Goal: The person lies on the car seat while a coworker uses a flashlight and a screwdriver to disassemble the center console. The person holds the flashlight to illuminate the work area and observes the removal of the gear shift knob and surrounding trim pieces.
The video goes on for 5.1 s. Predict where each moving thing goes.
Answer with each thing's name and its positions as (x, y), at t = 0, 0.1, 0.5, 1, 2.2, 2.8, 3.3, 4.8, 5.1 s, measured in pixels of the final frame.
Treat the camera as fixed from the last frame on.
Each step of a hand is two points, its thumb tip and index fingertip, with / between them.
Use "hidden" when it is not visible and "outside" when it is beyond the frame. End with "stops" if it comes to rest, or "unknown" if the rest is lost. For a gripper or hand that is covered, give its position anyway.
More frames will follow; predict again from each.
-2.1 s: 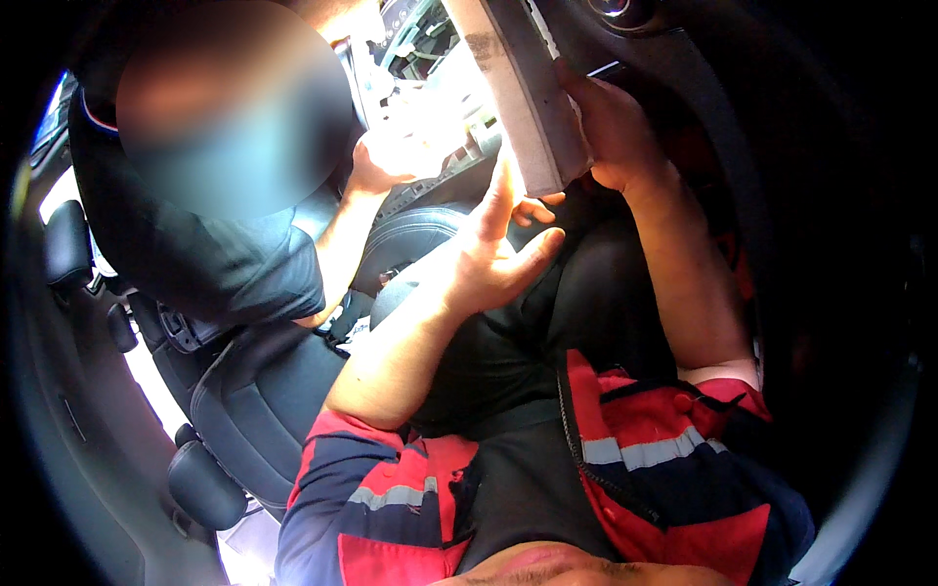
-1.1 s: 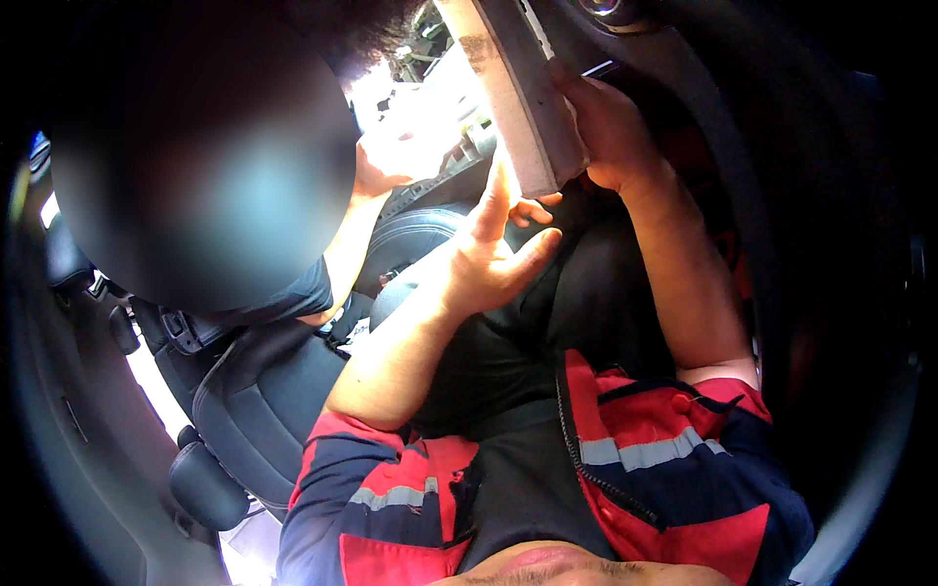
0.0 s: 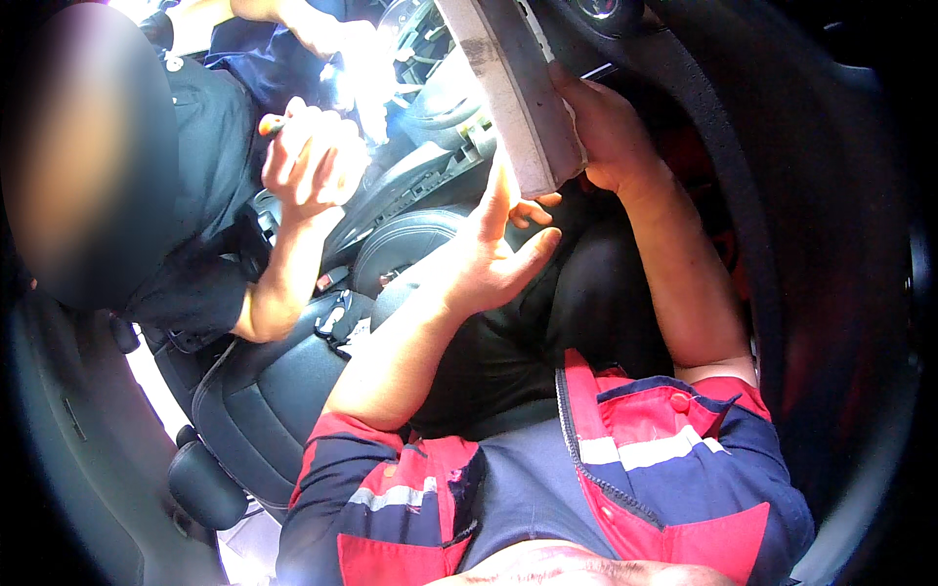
flat rectangular work light: (513, 85) (512, 87) (512, 92) (519, 89) (519, 85) (526, 67) (518, 83) stops
left hand: (554, 239)/(500, 138) (554, 239)/(500, 139) (551, 237)/(496, 140) (554, 240)/(500, 139) (556, 237)/(501, 135) (572, 224)/(508, 115) (558, 237)/(500, 136) stops
right hand: (556, 68)/(527, 88) (557, 69)/(527, 89) (552, 73)/(521, 94) (559, 70)/(525, 92) (559, 67)/(526, 89) (566, 49)/(535, 73) (557, 65)/(523, 88) stops

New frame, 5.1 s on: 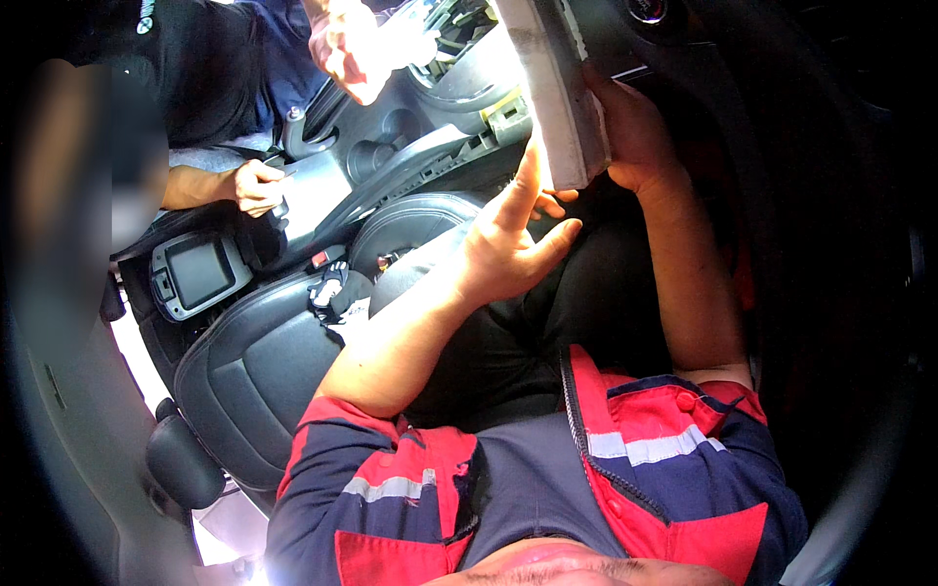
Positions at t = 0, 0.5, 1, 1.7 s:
flat rectangular work light: (551, 79) (551, 81) (553, 82) (515, 116)
left hand: (571, 231)/(525, 130) (572, 231)/(527, 131) (574, 232)/(533, 133) (517, 167)/(504, 140)
right hand: (587, 67)/(555, 84) (589, 66)/(551, 86) (592, 64)/(553, 85) (570, 104)/(558, 111)

